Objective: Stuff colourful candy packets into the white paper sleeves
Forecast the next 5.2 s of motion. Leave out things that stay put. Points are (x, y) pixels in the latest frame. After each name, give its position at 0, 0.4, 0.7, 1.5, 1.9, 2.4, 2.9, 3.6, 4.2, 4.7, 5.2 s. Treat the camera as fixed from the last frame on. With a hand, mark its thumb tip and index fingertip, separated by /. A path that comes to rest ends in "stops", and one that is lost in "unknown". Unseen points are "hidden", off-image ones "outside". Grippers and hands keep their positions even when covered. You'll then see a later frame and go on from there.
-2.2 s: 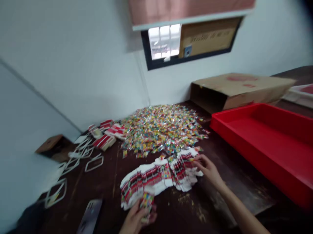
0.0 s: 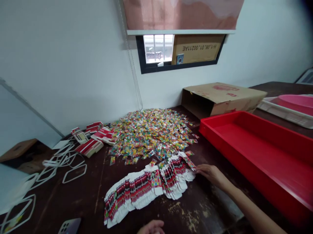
colourful printed paper sleeve: (190, 164) (184, 181) (178, 196) outside outside outside outside (142, 229) outside outside outside
small candy packet: hidden hidden hidden (190, 155) (190, 155) (190, 155) hidden hidden (143, 216) hidden hidden

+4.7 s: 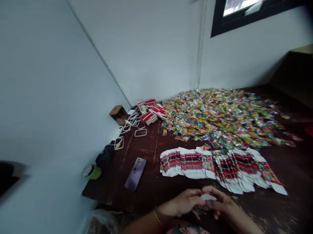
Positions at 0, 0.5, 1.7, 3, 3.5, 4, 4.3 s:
colourful printed paper sleeve: (268, 174) (268, 174) (268, 174) hidden hidden (211, 209) (210, 223)
left hand: (206, 202)/(211, 202) (204, 192)/(212, 192) (220, 195)/(224, 195) unknown
right hand: (205, 200)/(201, 194) (210, 189)/(206, 198) (308, 226)/(292, 210) unknown

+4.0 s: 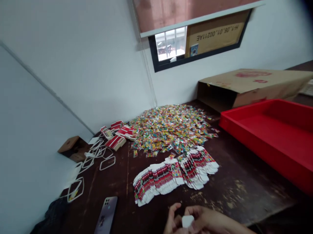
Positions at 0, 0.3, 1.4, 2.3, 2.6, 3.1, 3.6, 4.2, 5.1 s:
colourful printed paper sleeve: (188, 223) outside outside (186, 200) (184, 205) (187, 205) (185, 217) hidden hidden
colourful printed paper sleeve: (209, 159) (209, 159) (209, 159) (209, 159) (209, 159) (209, 159) (209, 159) (209, 158) (184, 214)
small candy packet: hidden hidden (209, 143) (183, 183) hidden hidden hidden hidden hidden
right hand: (191, 232)/(189, 223) (192, 233)/(185, 227) (205, 150)/(202, 143) (191, 179)/(189, 178) (183, 184)/(183, 185) (187, 205)/(185, 203) (188, 207)/(180, 199) (213, 165)/(209, 159) (183, 197)/(185, 199)

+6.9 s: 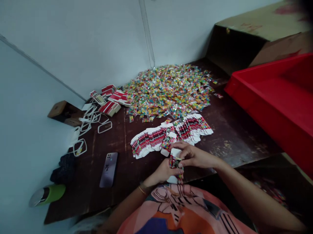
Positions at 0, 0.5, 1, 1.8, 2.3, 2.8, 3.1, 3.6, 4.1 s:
colourful printed paper sleeve: (175, 164) (177, 172) (177, 178) (171, 178) (171, 179) (154, 171) (156, 155) (154, 154) (153, 161)
small candy packet: hidden hidden hidden hidden hidden hidden (167, 119) (155, 141) hidden
left hand: (184, 172)/(180, 172) (178, 175)/(174, 163) (176, 175)/(176, 164) (167, 174)/(170, 161) (170, 176)/(171, 163) (154, 176)/(157, 168) (160, 156)/(159, 150) (159, 153)/(159, 149) (154, 153)/(161, 154)
right hand: (179, 167)/(181, 168) (179, 164)/(176, 162) (176, 174)/(173, 171) (170, 170)/(165, 170) (170, 173)/(164, 174) (170, 117)/(171, 114) (168, 121)/(168, 118) (157, 133)/(156, 134) (158, 149)/(156, 148)

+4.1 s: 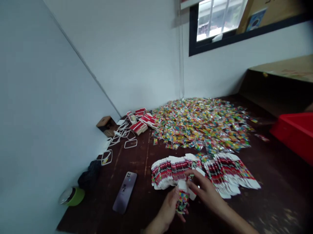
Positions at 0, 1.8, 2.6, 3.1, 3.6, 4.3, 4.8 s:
colourful printed paper sleeve: (197, 180) (197, 180) (197, 180) (196, 184) (193, 205) (199, 216) (203, 231)
left hand: (181, 189)/(187, 192) (196, 207)/(200, 206) (184, 186)/(195, 200) (184, 189)/(187, 197) (203, 224)/(200, 215) (209, 227)/(202, 221) (198, 226)/(198, 221)
right hand: (186, 185)/(182, 183) (217, 181)/(213, 179) (196, 201)/(191, 191) (196, 203)/(191, 194) (198, 212)/(195, 209) (202, 217)/(199, 217) (206, 220)/(202, 219)

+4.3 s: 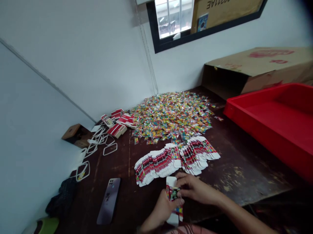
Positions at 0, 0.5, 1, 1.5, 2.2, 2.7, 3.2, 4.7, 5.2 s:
colourful printed paper sleeve: (174, 198) (179, 210) (179, 217) (178, 217) (159, 187) (169, 186) (166, 189) (263, 226) hidden
small candy packet: hidden hidden hidden hidden (174, 139) (170, 176) hidden hidden hidden
left hand: (185, 204)/(181, 201) (178, 207)/(178, 202) (176, 209)/(179, 192) (181, 220)/(181, 197) (164, 190)/(163, 183) (175, 190)/(172, 181) (162, 178)/(170, 182) (180, 189)/(184, 183) (182, 191)/(185, 188)
right hand: (178, 198)/(177, 199) (182, 199)/(181, 200) (175, 201)/(177, 209) (180, 215)/(172, 214) (175, 145)/(175, 145) (170, 176)/(170, 174) (171, 181)/(169, 181) (245, 208)/(240, 209) (217, 153)/(212, 152)

